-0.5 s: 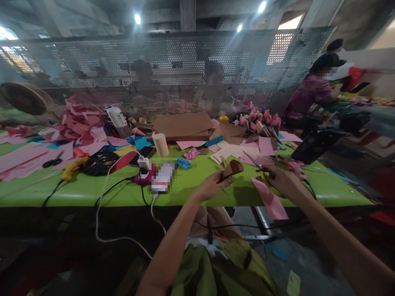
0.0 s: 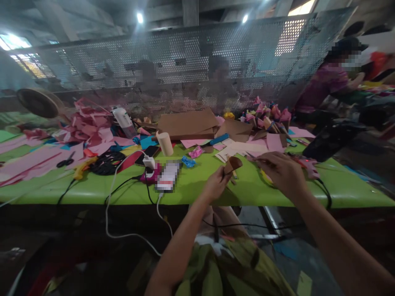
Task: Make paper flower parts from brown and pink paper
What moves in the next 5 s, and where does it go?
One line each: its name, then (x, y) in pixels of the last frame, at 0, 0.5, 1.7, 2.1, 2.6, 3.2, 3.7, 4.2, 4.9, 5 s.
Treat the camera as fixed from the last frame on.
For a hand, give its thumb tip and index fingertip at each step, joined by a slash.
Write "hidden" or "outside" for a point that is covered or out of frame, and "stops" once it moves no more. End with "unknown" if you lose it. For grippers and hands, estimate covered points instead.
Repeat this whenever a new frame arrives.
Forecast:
brown paper cone: (233, 164) (232, 166) (223, 149) (225, 150) (225, 153) (225, 155) stops
red and yellow scissors: (265, 171) (277, 174) stops
left hand: (231, 173)/(230, 175) (232, 176)/(227, 178) (221, 152)/(220, 160) (220, 158)/(220, 163) (219, 162)/(221, 164) (217, 161)/(221, 163) (218, 162)/(221, 164) (220, 159)/(220, 166) (218, 162)/(218, 168) (218, 164)/(219, 169)
right hand: (257, 161)/(252, 161) (230, 170)/(231, 167) (227, 144)/(230, 150) (228, 145)/(230, 151) (230, 146)/(231, 152) (228, 149)/(230, 155) (228, 149)/(230, 155) (228, 148)/(229, 156) stops

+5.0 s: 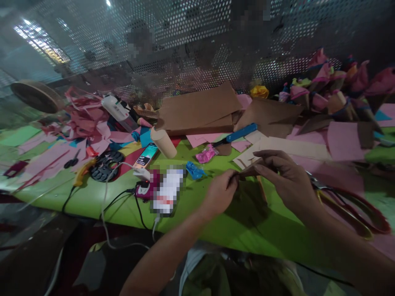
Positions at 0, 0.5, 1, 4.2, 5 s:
right hand: (253, 165)/(252, 172) (254, 165)/(256, 174) (254, 166)/(254, 173) (260, 164)/(262, 171) (262, 163)/(265, 168)

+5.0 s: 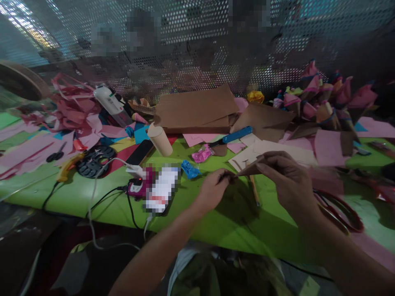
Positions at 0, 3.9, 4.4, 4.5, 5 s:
brown paper cone: (247, 171) (246, 172) (237, 177) (237, 176) (236, 171)
left hand: (229, 177)/(233, 182) (240, 180)/(243, 172) (241, 184)/(242, 186) (240, 184)/(241, 185) (238, 176)/(239, 173)

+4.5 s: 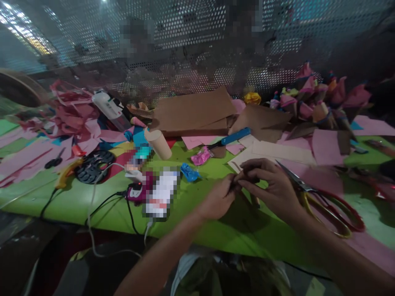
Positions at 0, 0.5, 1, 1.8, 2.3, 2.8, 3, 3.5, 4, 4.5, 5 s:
brown paper cone: (237, 178) (236, 173) (233, 178) (229, 177) (227, 173) (227, 172) (228, 172) (229, 175) (219, 167) stops
red and yellow scissors: (320, 201) (320, 201) (320, 201) (320, 201) (320, 201) (320, 201) (320, 201) (320, 201) (310, 193) (295, 178) (282, 163)
pink hot glue gun: (378, 187) (378, 187) (378, 187) (378, 187) (378, 187) (378, 187) (378, 187) (378, 187) (378, 187) (378, 187) (389, 186)
pink paper strip: (368, 247) (368, 247) (368, 247) (368, 247) (368, 247) (368, 247) (368, 247) (368, 247) (352, 243) (314, 202) (322, 186)
left hand: (241, 186)/(242, 187) (237, 178)/(239, 175) (239, 183)/(239, 178) (235, 177)/(226, 169) (226, 169)/(221, 171) (228, 170)/(223, 169) (226, 169)/(223, 167) (225, 171)/(226, 168) (215, 164)/(216, 163) stops
right hand: (241, 179)/(242, 183) (244, 175)/(244, 178) (242, 183)/(243, 186) (238, 177)/(239, 178) (242, 178)/(240, 174) (246, 168)/(248, 171) (253, 162)/(251, 164) (243, 170)/(246, 174) (310, 196)/(309, 192) (299, 183)/(298, 176) (377, 181)/(379, 181)

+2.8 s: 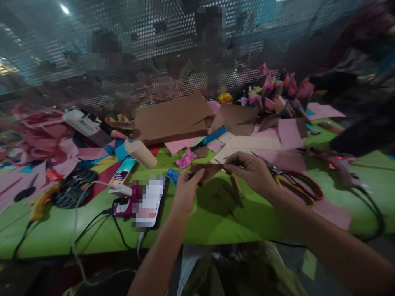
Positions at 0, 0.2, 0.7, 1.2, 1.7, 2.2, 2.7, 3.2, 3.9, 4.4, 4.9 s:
brown paper cone: (209, 171) (210, 171) (211, 174) (201, 167) (201, 168) (202, 168) (203, 168) (209, 171) (211, 173) stops
red and yellow scissors: (291, 182) (291, 182) (291, 182) (283, 178) (271, 167) (258, 156) stops
pink hot glue gun: (338, 164) (338, 164) (338, 164) (338, 164) (338, 164) (340, 160) (355, 161) (355, 155) (282, 166) (280, 165) (277, 166)
pink paper strip: (330, 211) (330, 211) (330, 211) (318, 216) (286, 188) (290, 177) stops
left hand: (209, 169)/(206, 169) (207, 168)/(205, 168) (206, 170)/(208, 168) (196, 166)/(198, 164) (196, 167)/(197, 164) (197, 167)/(197, 165) (197, 170)/(197, 174) (203, 172)/(206, 173) (203, 173)/(208, 176) (203, 173)/(209, 172) (203, 173)/(209, 171)
right hand: (224, 165)/(227, 167) (228, 158)/(229, 160) (221, 167)/(226, 170) (283, 180)/(282, 176) (274, 170)/(273, 164) (329, 157)/(331, 157) (351, 169)/(360, 173) (341, 177)/(342, 175) (265, 181)/(261, 185) (263, 181)/(261, 185) (261, 181)/(259, 185)

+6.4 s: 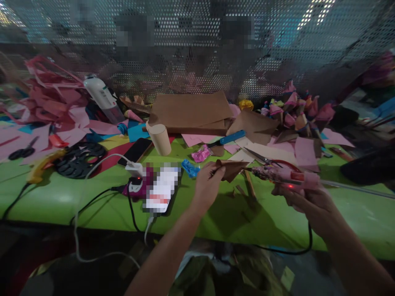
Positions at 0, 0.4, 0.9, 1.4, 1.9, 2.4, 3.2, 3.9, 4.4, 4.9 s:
pink hot glue gun: (292, 178) (287, 180) (285, 182) (278, 187) (278, 188) (278, 189) (282, 187) (282, 185) (287, 182) (291, 177)
right hand: (278, 189)/(273, 192) (273, 192)/(269, 194) (271, 195)/(268, 196) (267, 200)/(264, 197) (267, 202)/(264, 199) (267, 202)/(263, 198) (269, 201)/(263, 195) (268, 198)/(266, 195) (272, 194)/(270, 193) (276, 188)/(274, 190)

